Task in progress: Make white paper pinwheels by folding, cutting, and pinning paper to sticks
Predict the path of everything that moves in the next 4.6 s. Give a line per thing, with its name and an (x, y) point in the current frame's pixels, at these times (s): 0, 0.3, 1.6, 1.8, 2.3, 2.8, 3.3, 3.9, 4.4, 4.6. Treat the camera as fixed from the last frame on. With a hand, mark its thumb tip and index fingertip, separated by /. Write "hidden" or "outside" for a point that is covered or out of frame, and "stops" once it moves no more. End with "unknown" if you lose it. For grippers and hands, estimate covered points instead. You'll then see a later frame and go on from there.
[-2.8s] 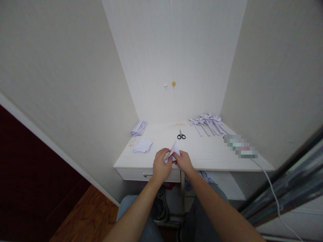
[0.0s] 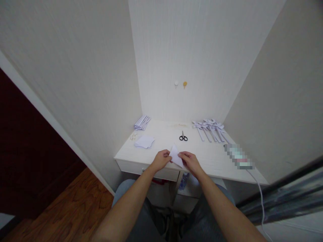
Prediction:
creased white paper square: (176, 157) (176, 155) (173, 131) (172, 131) (173, 131) (174, 130) (174, 136) (171, 135) (166, 134) (166, 132)
left hand: (172, 159)/(172, 157) (173, 156)/(171, 152) (171, 125)/(170, 130) (172, 126)/(171, 130) (171, 125)/(170, 130) (172, 131)/(171, 135) (172, 132)/(172, 134) (171, 134)/(170, 135) (166, 132)/(165, 133) (166, 130)/(165, 132)
right hand: (178, 153)/(177, 152) (178, 152)/(176, 152) (183, 125)/(180, 128) (182, 125)/(180, 129) (183, 124)/(181, 132) (186, 124)/(181, 128) (176, 133)/(175, 135) (174, 134)/(175, 137) (182, 136)/(183, 138) (183, 137)/(185, 137)

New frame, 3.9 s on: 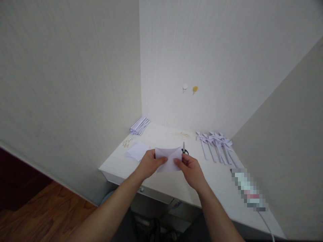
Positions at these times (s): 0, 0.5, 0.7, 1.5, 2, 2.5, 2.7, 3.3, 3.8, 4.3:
creased white paper square: (169, 159) (163, 154) (163, 153) (181, 128) (182, 110) (176, 106) (177, 105) (179, 104) stops
black-handled scissors: (184, 149) (184, 149) (184, 149) (185, 152) (194, 129) (196, 129) (198, 131) (195, 133) stops
left hand: (169, 158)/(168, 157) (163, 153)/(162, 153) (163, 152)/(161, 151) (182, 129)/(178, 126) (182, 109)/(179, 109) (175, 106)/(173, 105) (176, 106)/(174, 107) (178, 106)/(176, 107) stops
right hand: (174, 159)/(173, 162) (183, 153)/(183, 155) (183, 153)/(186, 152) (183, 153)/(183, 153) (189, 128)/(191, 130) (188, 128)/(190, 131) (189, 130)/(192, 132) (188, 136)/(189, 138) stops

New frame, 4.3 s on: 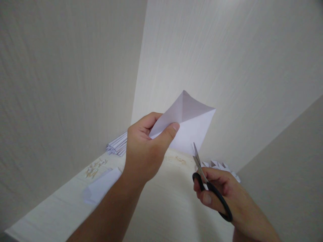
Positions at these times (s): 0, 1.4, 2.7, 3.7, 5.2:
creased white paper square: (184, 123) (189, 129) (190, 129) (191, 129) (202, 143)
left hand: (180, 124)/(173, 128) (184, 129)/(180, 132) (186, 129)/(181, 133) (186, 129)/(181, 132) (195, 143)/(191, 144)
right hand: (196, 197)/(198, 194) (193, 190)/(200, 193) (192, 186)/(206, 195) (193, 186)/(205, 195) unknown

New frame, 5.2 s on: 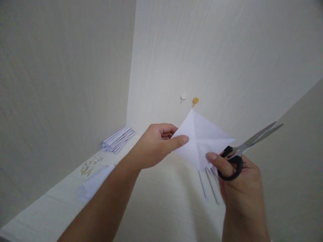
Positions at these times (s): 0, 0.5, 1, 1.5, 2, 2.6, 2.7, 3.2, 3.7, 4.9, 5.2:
creased white paper square: (198, 139) (193, 131) (181, 120) (184, 122) (186, 120) (182, 123) (182, 123) (186, 123) (192, 126) stops
black-handled scissors: hidden (231, 146) (195, 171) (194, 169) (195, 167) (195, 167) (195, 167) (196, 165) (197, 163) stops
left hand: (192, 140)/(187, 141) (182, 133)/(179, 143) (171, 124)/(167, 139) (175, 127)/(169, 142) (179, 127)/(172, 140) (178, 127)/(173, 140) (178, 127)/(173, 139) (179, 129)/(173, 140) (186, 133)/(177, 146) (185, 133)/(175, 144) (185, 133)/(177, 141)

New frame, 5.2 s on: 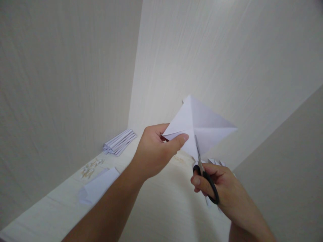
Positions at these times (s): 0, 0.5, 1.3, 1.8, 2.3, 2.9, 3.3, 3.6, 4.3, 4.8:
creased white paper square: (195, 128) (186, 127) (207, 154) (187, 127) (189, 125) (188, 125) (187, 124) (188, 125) (193, 130) (193, 130)
black-handled scissors: (201, 167) (249, 157) (252, 155) (213, 158) (200, 176) (199, 174) (200, 172) (200, 172) (201, 170) (201, 169)
left hand: (188, 136)/(179, 144) (179, 133)/(174, 133) (198, 156)/(195, 157) (182, 130)/(177, 140) (183, 130)/(176, 142) (183, 129)/(175, 142) (182, 129)/(175, 141) (182, 129)/(175, 141) (186, 134)/(180, 145) (186, 134)/(180, 144)
right hand: (186, 178)/(196, 187) (221, 166)/(219, 170) (219, 153)/(224, 162) (201, 168)/(200, 174) (187, 194)/(194, 193) (188, 192)/(195, 194) (187, 183)/(201, 196) (186, 182)/(201, 195) (186, 182)/(199, 192) (186, 179)/(198, 192)

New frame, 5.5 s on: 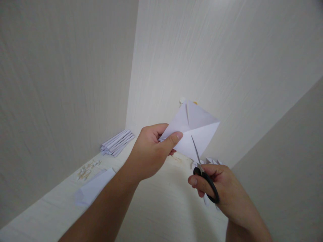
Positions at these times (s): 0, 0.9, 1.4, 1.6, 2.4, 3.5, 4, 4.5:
creased white paper square: (191, 130) (190, 164) (202, 146) (200, 142) (186, 126) (187, 125) (186, 122) (185, 122)
black-handled scissors: (200, 167) (242, 154) (248, 153) (246, 151) (197, 173) (196, 172) stops
left hand: (184, 134)/(179, 145) (186, 159)/(177, 162) (193, 159)/(192, 162) (192, 150)/(189, 160) (177, 137)/(172, 145) (180, 136)/(172, 143) (184, 139)/(177, 151) (184, 139)/(178, 152)
right hand: (183, 177)/(198, 192) (208, 160)/(214, 156) (213, 153)/(220, 163) (211, 153)/(219, 167) (184, 190)/(190, 189) (182, 190)/(193, 191) (183, 187)/(194, 191) (183, 182)/(199, 194)

